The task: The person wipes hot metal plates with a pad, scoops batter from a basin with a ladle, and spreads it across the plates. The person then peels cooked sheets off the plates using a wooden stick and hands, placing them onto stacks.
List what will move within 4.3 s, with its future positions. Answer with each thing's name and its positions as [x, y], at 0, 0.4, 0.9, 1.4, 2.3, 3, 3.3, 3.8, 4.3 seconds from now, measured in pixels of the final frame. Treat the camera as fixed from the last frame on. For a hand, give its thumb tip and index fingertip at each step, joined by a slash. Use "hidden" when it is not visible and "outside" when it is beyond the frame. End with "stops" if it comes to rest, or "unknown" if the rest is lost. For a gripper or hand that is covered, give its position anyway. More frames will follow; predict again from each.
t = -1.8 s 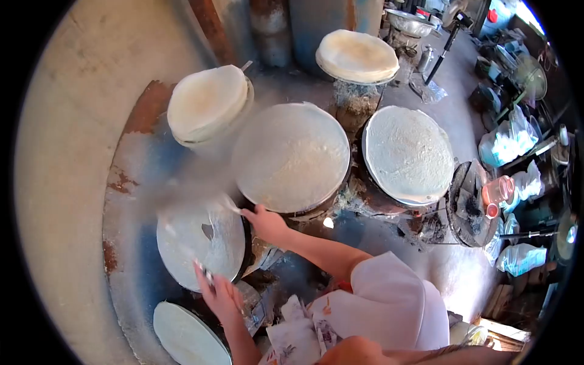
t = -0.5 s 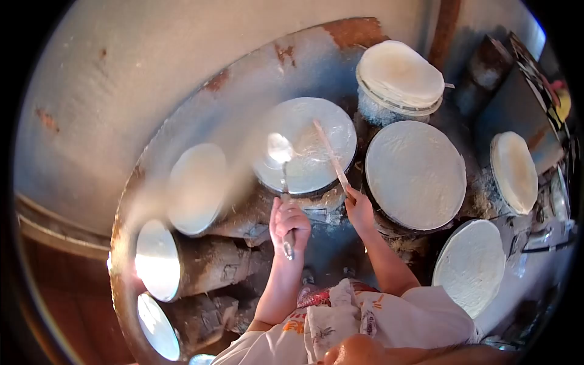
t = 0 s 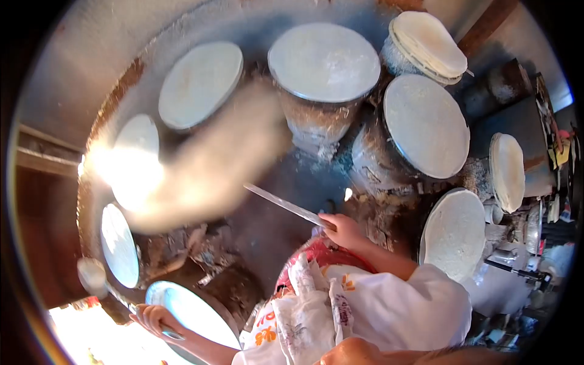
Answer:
metal ladle: [114, 294] [180, 302] [169, 284] hidden hidden hidden hidden hidden hidden
flat wooden stick: [287, 206] [347, 192] [297, 177] [238, 41] [249, 36] [416, 39] [506, 278] [488, 299] [485, 309]
thin round cooked sheet: [201, 84] [201, 84] [201, 84] [199, 84] [188, 43] [341, 111] [477, 248] [477, 265] [517, 261]
thin round cooked sheet: [454, 237] [454, 237] [454, 237] [454, 237] [454, 237] [454, 237] [464, 240] [481, 244] [497, 248]
left hand: [132, 311]/[139, 318] [175, 299]/[176, 299] [154, 285]/[160, 288] [168, 123]/[170, 115] [160, 52]/[162, 45] [291, 165]/[294, 163] [442, 261]/[447, 262] [448, 269]/[453, 271] [524, 246]/[528, 243]
right hand: [329, 220]/[326, 210] [363, 184]/[363, 183] [337, 176]/[338, 175] [255, 76]/[254, 80] [245, 50]/[245, 61] [399, 128]/[402, 126] [473, 282]/[473, 284] [460, 307]/[456, 310] [456, 318]/[455, 318]

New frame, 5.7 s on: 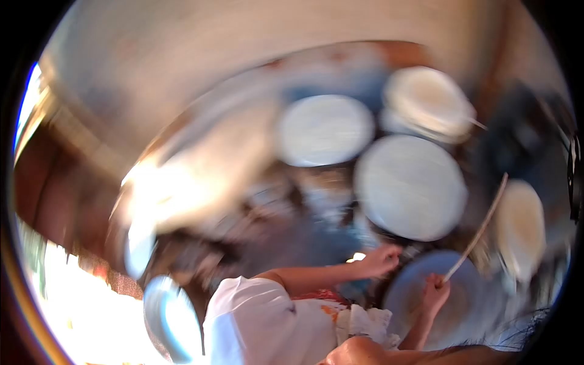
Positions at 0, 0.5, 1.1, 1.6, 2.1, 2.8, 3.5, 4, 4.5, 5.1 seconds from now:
metal ladle: hidden [179, 275] [168, 302] [159, 289] [78, 286] [118, 256] [229, 119] [244, 115] [230, 122] [212, 133]
flat wooden stick: [476, 233] [167, 258] [152, 279] [160, 282] [89, 273] [142, 254] [266, 145] [260, 127] [250, 119] [233, 118]
left hand: [396, 261]/[398, 254] [174, 273]/[167, 282] [171, 301]/[171, 304] [160, 289]/[160, 291] [80, 291]/[82, 292] [120, 262]/[117, 266] [227, 124]/[222, 127] [242, 117]/[245, 113] [230, 124]/[230, 119] [214, 141]/[213, 136]
right hand: [433, 277]/[433, 284] [189, 258]/[186, 253] [158, 274]/[161, 274] [163, 278]/[163, 279] [99, 272]/[95, 271] [157, 263]/[156, 260] [261, 163]/[267, 157] [256, 144]/[258, 136] [248, 142]/[249, 136] [242, 134]/[241, 130]

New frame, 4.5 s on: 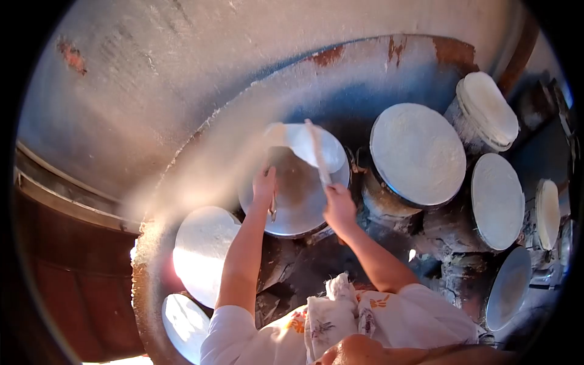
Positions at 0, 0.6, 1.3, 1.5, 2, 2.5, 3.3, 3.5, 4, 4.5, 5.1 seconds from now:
metal ladle: [270, 164] [245, 191] [258, 218] [260, 202] [243, 219] [238, 233] [219, 275] [201, 302] [210, 304] [265, 205] [308, 171]
flat wooden stick: [319, 160] [279, 158] [308, 124] [281, 161] [282, 173] [297, 165] [265, 238] [297, 238] [309, 228] [351, 199] [363, 158]
left hand: [274, 168]/[266, 157] [258, 204]/[247, 193] [264, 222]/[250, 214] [264, 217]/[263, 213] [243, 232]/[255, 246] [240, 245]/[250, 254] [225, 288]/[238, 307] [216, 320]/[231, 336] [228, 324]/[211, 301] [289, 235]/[272, 213] [303, 178]/[303, 192]
right hand: [330, 198]/[327, 188] [307, 184]/[301, 176] [337, 138]/[328, 137] [315, 158]/[306, 159] [317, 157]/[309, 159] [325, 145]/[313, 148] [285, 248]/[285, 243] [300, 252]/[303, 246] [334, 243]/[332, 237] [374, 215]/[367, 210] [382, 181]/[377, 174]

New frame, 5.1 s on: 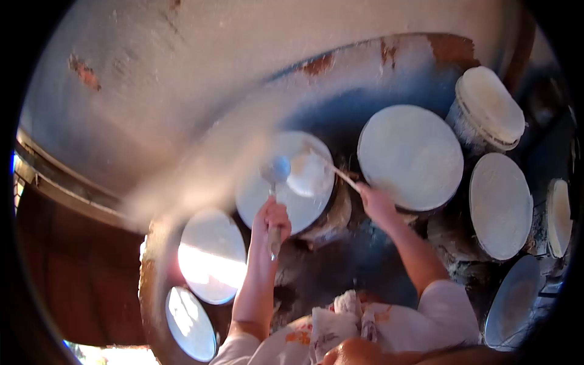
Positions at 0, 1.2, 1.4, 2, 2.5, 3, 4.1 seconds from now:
metal ladle: [274, 190] [506, 354] hidden [520, 337] [529, 307] [535, 284] [524, 303]
flat wooden stick: [339, 173] [442, 309] [502, 353] [506, 346] [515, 334] [523, 329] [534, 300]
left hand: [271, 195]/[267, 209] outside unknown
right hand: [358, 197]/[354, 189] [432, 334]/[439, 321] outside/[485, 362] [481, 357]/[488, 356] [491, 351]/[499, 347] [500, 344]/[506, 339] [521, 327]/[523, 321]

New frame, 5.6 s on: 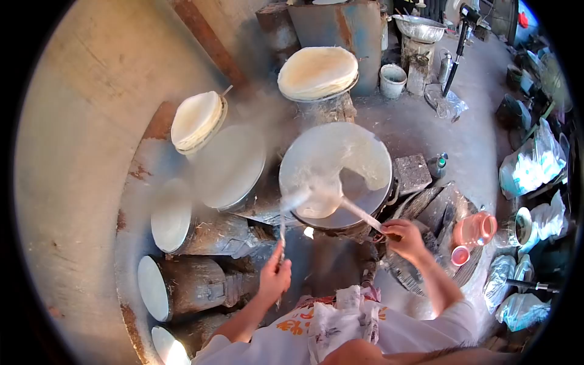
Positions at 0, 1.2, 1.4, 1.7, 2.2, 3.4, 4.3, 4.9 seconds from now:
metal ladle: [283, 228] [256, 222] [283, 206] [315, 191] [313, 187] [164, 208] outside outside
flat wooden stick: [356, 210] [355, 203] [345, 237] [364, 208] [361, 197] [227, 159] [189, 271] outside
left hand: [288, 259]/[279, 238] [256, 257]/[249, 230] [288, 243]/[282, 215] [319, 231]/[314, 203] [316, 200]/[316, 188] [156, 212]/[155, 223] outside outside
right hand: [383, 234]/[377, 227] [358, 239]/[359, 229] [375, 253]/[373, 244] [381, 239]/[383, 228] [380, 226]/[380, 217] [248, 167]/[246, 161] [208, 258]/[202, 255] outside

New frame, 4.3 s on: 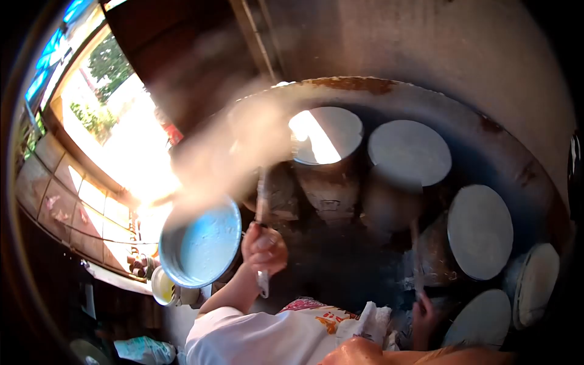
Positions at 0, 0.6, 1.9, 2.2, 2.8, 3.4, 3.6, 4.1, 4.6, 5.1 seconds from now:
metal ladle: [263, 196] [245, 225] [240, 221] [240, 221] [240, 221] [240, 221] hidden hidden hidden hidden
flat wooden stick: [418, 265] [263, 181] [283, 119] [286, 115] [231, 119] [266, 104] [438, 224] hidden hidden hidden
thin round cooked sheet: hidden [243, 148] [232, 116] [241, 128] [230, 138] [281, 171] [377, 263] hidden hidden hidden
left hand: [259, 224]/[255, 248] [239, 211]/[234, 206] [222, 116]/[220, 114] [231, 141]/[231, 137] [232, 172]/[230, 165] [268, 145]/[270, 141] [370, 198]/[368, 199] unknown
right hand: [416, 309]/[423, 300] [284, 212]/[284, 199] [275, 139]/[278, 141] [276, 126]/[280, 133] [241, 123]/[242, 121] [286, 159]/[291, 161] [385, 304]/[393, 308] unknown

